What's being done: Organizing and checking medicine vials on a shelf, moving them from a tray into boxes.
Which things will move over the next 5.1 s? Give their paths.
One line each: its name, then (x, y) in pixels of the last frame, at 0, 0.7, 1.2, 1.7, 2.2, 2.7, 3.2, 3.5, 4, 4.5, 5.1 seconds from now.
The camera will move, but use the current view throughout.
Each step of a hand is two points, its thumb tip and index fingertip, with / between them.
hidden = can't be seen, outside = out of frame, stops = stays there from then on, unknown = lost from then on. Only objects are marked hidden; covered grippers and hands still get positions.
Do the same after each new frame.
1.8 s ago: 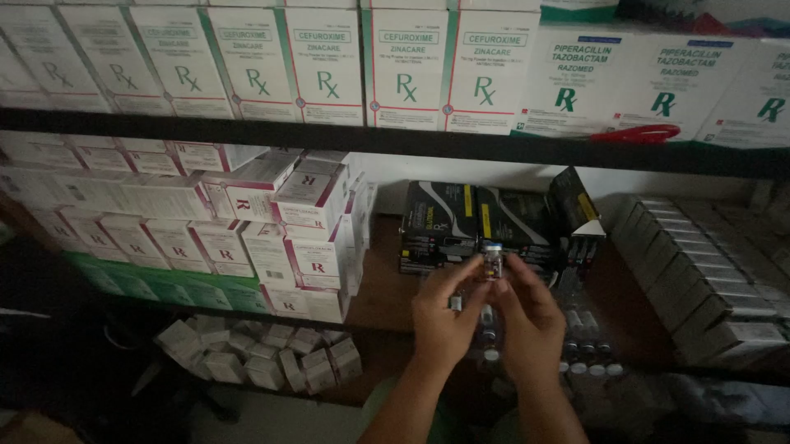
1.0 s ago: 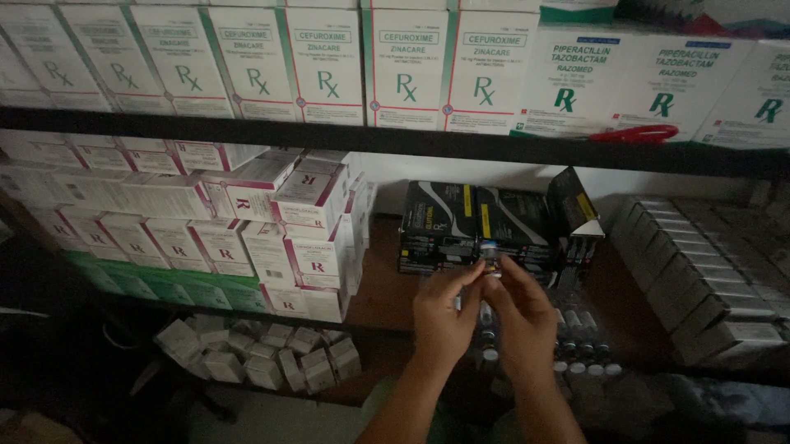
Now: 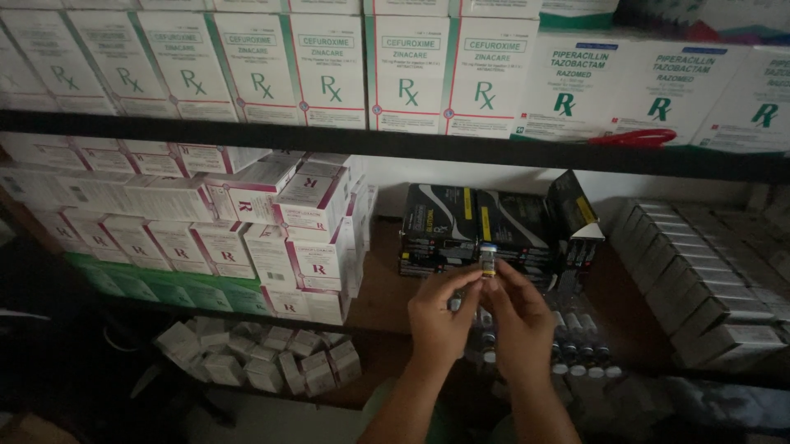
small glass vial with blue cap: (488, 261) (483, 283) (472, 329) hidden hidden hidden hidden hidden hidden (475, 344) (475, 344)
small glass vial with blue cap: hidden hidden hidden hidden hidden hidden hidden hidden (459, 328) (470, 295) (474, 288)
left hand: (478, 283)/(478, 267) (470, 309)/(475, 290) (469, 354)/(465, 288) (480, 352)/(466, 285) (468, 350)/(463, 284) (467, 350)/(462, 285) (448, 344)/(460, 289) (446, 340)/(460, 289) (452, 338)/(456, 299) (485, 345)/(470, 285) (476, 308)/(465, 286)
right hand: (493, 283)/(498, 263) (489, 298)/(495, 268) (474, 342)/(478, 306) (479, 345)/(472, 326) (471, 343)/(463, 320) (466, 339)/(465, 318) (459, 343)/(461, 307) (459, 342)/(462, 313) (461, 331)/(461, 307) (482, 284)/(486, 276) (490, 284)/(487, 267)

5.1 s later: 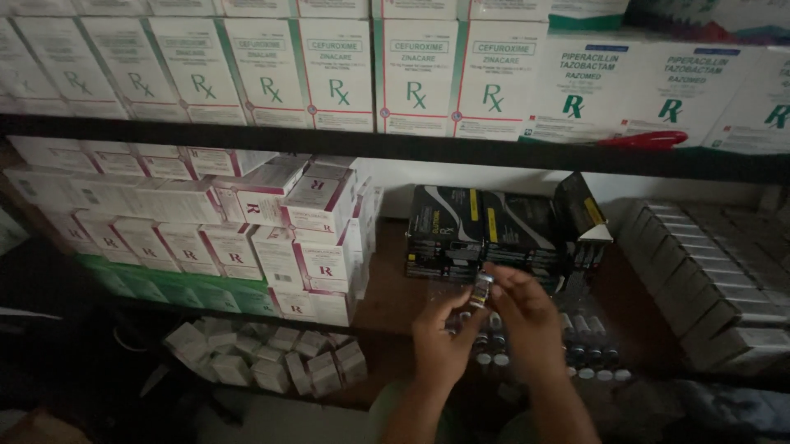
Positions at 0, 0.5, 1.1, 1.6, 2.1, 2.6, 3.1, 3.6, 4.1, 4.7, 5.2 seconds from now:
left hand: (484, 312)/(472, 290) (488, 312)/(477, 294) (489, 312)/(481, 295) (485, 304)/(482, 290) (484, 303)/(481, 280) (490, 302)/(486, 286) (487, 302)/(482, 276) (481, 301)/(481, 282) stops
right hand: (497, 287)/(494, 270) (499, 292)/(494, 275) (501, 301)/(501, 279) (507, 301)/(500, 278) (503, 302)/(506, 283) (509, 301)/(505, 287) (502, 306)/(501, 288) stops

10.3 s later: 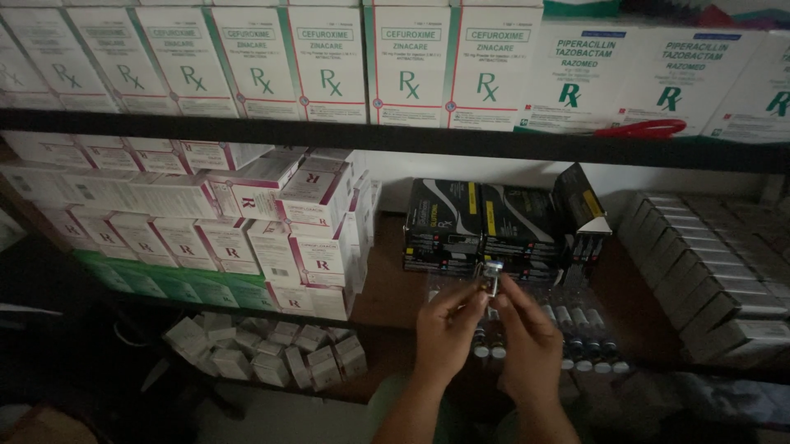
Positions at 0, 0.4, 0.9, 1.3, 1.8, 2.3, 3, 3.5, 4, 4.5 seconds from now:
small glass vial with blue cap: (490, 277) (490, 279) (480, 301) (468, 325) (465, 333) (464, 333) hidden hidden hidden hidden
small glass vial with blue cap: hidden hidden hidden hidden hidden hidden hidden (444, 323) (475, 293) (482, 277)
left hand: (482, 296)/(486, 284) (479, 297)/(484, 285) (478, 348)/(470, 288) (455, 349)/(457, 299) (464, 347)/(456, 296) (463, 345)/(456, 294) (454, 342)/(454, 297) (453, 338)/(453, 294) (483, 337)/(463, 275) (484, 298)/(474, 276)
right hand: (502, 301)/(504, 277) (499, 303)/(504, 281) (487, 309)/(494, 279) (467, 327)/(474, 306) (474, 334)/(468, 320) (470, 339)/(467, 318) (458, 336)/(460, 316) (454, 335)/(455, 318) (492, 295)/(488, 286) (497, 288)/(499, 266)

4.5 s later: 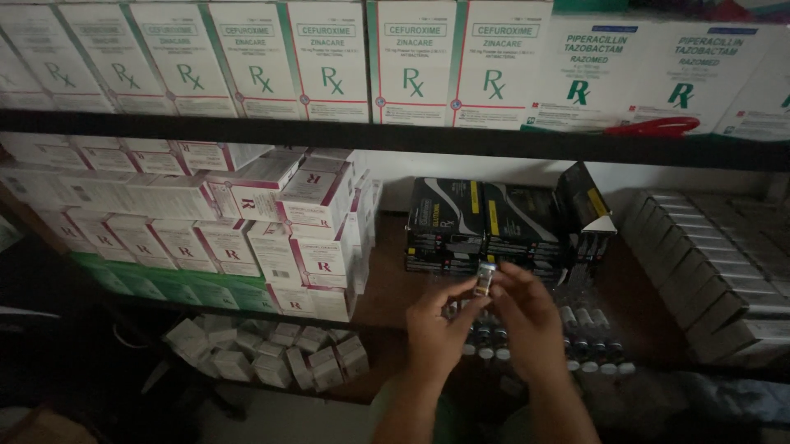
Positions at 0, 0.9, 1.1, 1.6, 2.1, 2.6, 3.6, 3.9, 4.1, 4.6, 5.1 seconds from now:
small glass vial with blue cap: (484, 279) (495, 276) (498, 276) (500, 274) (496, 274) (499, 274) (493, 271) stops
left hand: (485, 300)/(475, 278) (490, 297)/(485, 282) (490, 297)/(488, 281) (492, 297)/(491, 279) (491, 295)/(490, 279) (491, 295)/(491, 280) (485, 295)/(484, 275) stops

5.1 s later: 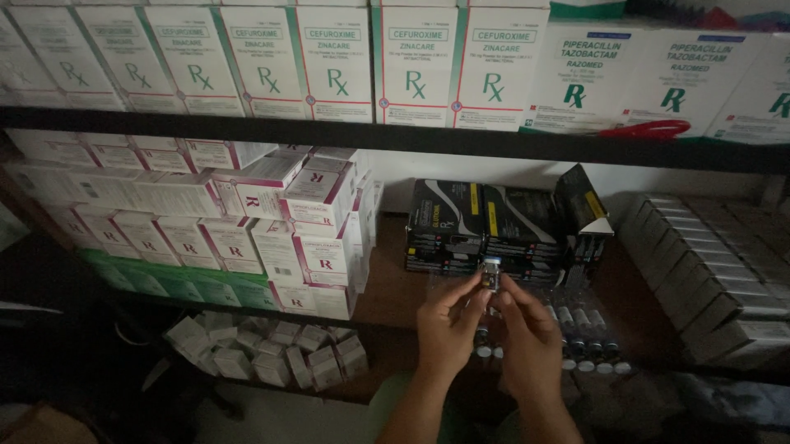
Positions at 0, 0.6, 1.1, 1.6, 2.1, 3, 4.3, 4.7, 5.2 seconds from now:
small glass vial with blue cap: (490, 274) (489, 274) (490, 274) (490, 273) (488, 273) (490, 275) (457, 328) (454, 332) (453, 338)
left hand: (485, 294)/(483, 275) (484, 297)/(480, 276) (485, 294)/(481, 274) (483, 294)/(483, 273) (486, 295)/(479, 272) (480, 293)/(480, 277) (457, 363)/(450, 300) (447, 349)/(442, 300) (446, 348)/(442, 302)
right hand: (507, 296)/(501, 278) (504, 299)/(502, 278) (504, 301)/(502, 280) (499, 302)/(500, 279) (497, 306)/(499, 276) (492, 309)/(500, 276) (460, 338)/(477, 304) (456, 340)/(463, 316) (459, 348)/(456, 336)

